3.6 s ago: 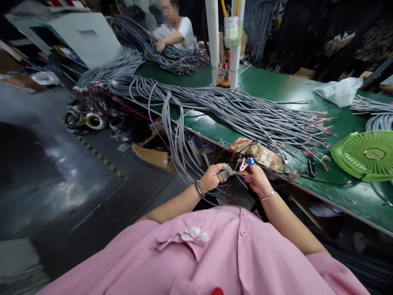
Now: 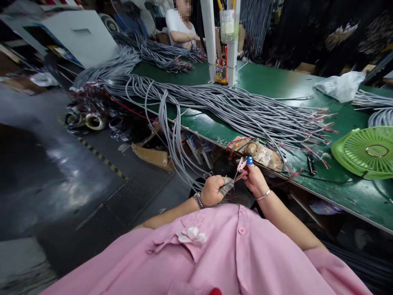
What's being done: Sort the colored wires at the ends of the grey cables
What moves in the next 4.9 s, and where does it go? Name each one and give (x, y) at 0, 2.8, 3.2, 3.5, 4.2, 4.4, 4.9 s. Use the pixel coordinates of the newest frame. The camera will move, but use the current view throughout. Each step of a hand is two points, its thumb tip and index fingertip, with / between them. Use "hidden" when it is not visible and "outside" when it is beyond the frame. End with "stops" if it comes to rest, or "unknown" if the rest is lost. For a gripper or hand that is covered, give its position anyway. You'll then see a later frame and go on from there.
grey cable bunch with colored wire ends: hidden (224, 189) (208, 189) (221, 191) (213, 178) (213, 179) (215, 187)
left hand: (208, 186)/(207, 186) (205, 201)/(201, 196) (186, 194)/(179, 200) (200, 197)/(200, 190) (192, 178)/(193, 181) (192, 181)/(194, 182) (192, 189)/(198, 194)
right hand: (225, 158)/(219, 164) (263, 175)/(262, 175) (223, 192)/(222, 184) (212, 180)/(214, 181) (198, 177)/(196, 173) (198, 175)/(198, 176) (196, 179)/(200, 180)

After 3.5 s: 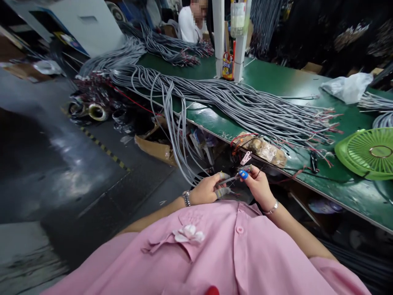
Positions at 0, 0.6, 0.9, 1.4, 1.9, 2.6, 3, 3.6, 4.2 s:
grey cable bunch with colored wire ends: (225, 183) (218, 170) (219, 172) (220, 179) (223, 174) (220, 173) (221, 175) (218, 169) (216, 173)
left hand: (205, 188)/(204, 182) (198, 169)/(198, 173) (198, 172)/(199, 173) (198, 179)/(203, 185) (204, 174)/(203, 177) (200, 173)/(200, 177) (203, 175)/(201, 181) (198, 168)/(198, 172) (195, 172)/(195, 174)
right hand: (218, 172)/(219, 173) (204, 168)/(202, 165) (204, 167)/(204, 168) (202, 171)/(205, 172) (211, 170)/(208, 172) (207, 170)/(208, 169) (207, 170)/(212, 168) (207, 173)/(207, 167) (209, 170)/(209, 172)

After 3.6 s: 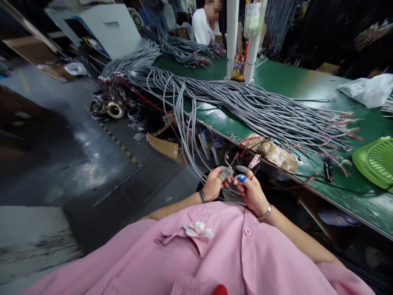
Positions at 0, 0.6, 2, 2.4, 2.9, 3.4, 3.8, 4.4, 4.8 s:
grey cable bunch with colored wire ends: (227, 173) (225, 176) (224, 178) (213, 166) (224, 176) (207, 165) (214, 172) (223, 190) (228, 187)
left hand: (206, 170)/(206, 174) (204, 174)/(202, 176) (206, 176)/(204, 174) (194, 162)/(193, 165) (206, 176)/(202, 174) (187, 164)/(185, 171) (194, 170)/(195, 178) (202, 191)/(203, 192) (208, 190)/(208, 188)
right hand: (216, 176)/(216, 170) (218, 173)/(217, 175) (207, 179)/(210, 182) (209, 187)/(209, 190) (212, 181)/(211, 183) (206, 187)/(203, 185) (200, 177)/(199, 167) (208, 185)/(211, 191) (228, 181)/(228, 193)

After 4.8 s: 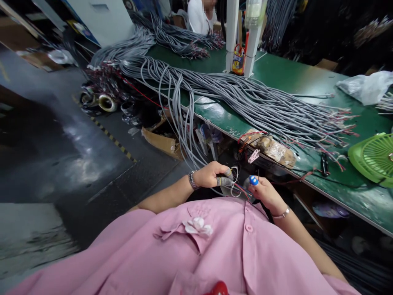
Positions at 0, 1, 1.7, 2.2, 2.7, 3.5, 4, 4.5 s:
grey cable bunch with colored wire ends: (228, 181) (237, 163) (243, 165) (238, 173) (235, 171) (244, 164) (237, 174) (233, 183)
left hand: (208, 184)/(207, 182) (217, 163)/(214, 162) (226, 163)/(223, 163) (219, 172)/(217, 171) (215, 170)/(214, 168) (227, 162)/(223, 162) (217, 172)/(215, 172) (212, 182)/(210, 180)
right hand: (228, 175)/(228, 187) (234, 155)/(228, 161) (239, 149)/(232, 158) (244, 155)/(233, 160) (240, 153)/(231, 159) (239, 150)/(231, 156) (244, 156)/(233, 160) (226, 180)/(228, 185)

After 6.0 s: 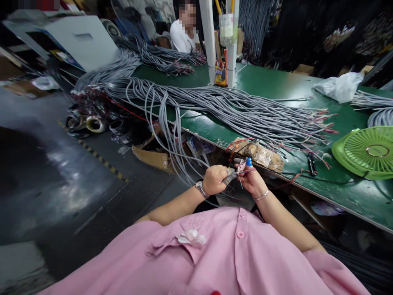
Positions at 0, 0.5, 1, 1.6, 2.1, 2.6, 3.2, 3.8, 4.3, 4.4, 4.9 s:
grey cable bunch with colored wire ends: (231, 176) (232, 177) (234, 184) (233, 189) (226, 195) (225, 181) (231, 175) (221, 194) (205, 187) stops
left hand: (209, 176)/(208, 174) (210, 178)/(208, 176) (211, 182)/(208, 182) (212, 188)/(208, 187) (205, 197)/(205, 195) (204, 183)/(203, 180) (211, 177)/(208, 176) (199, 195)/(200, 192) (193, 159)/(196, 153) (195, 146)/(197, 141) (201, 123)/(202, 117)

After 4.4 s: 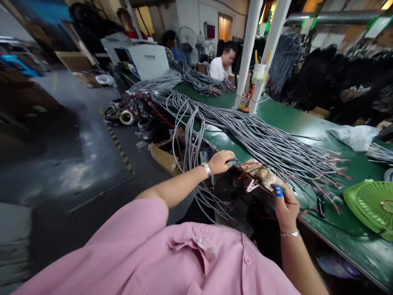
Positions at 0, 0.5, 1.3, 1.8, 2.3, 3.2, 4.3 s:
grey cable bunch with colored wire ends: hidden (242, 140) (230, 151) (254, 237) (222, 208) (219, 196) (223, 196)
left hand: (210, 163)/(214, 159) (219, 144)/(220, 139) (212, 151)/(208, 147) (227, 229)/(225, 225) (201, 204)/(198, 209) (203, 188)/(201, 192) (205, 196)/(205, 195)
right hand: (252, 191)/(249, 188) (253, 186)/(250, 185) (255, 187)/(251, 185) (241, 213)/(239, 203) (213, 196)/(212, 198) (209, 191)/(210, 187) (209, 203)/(214, 196)

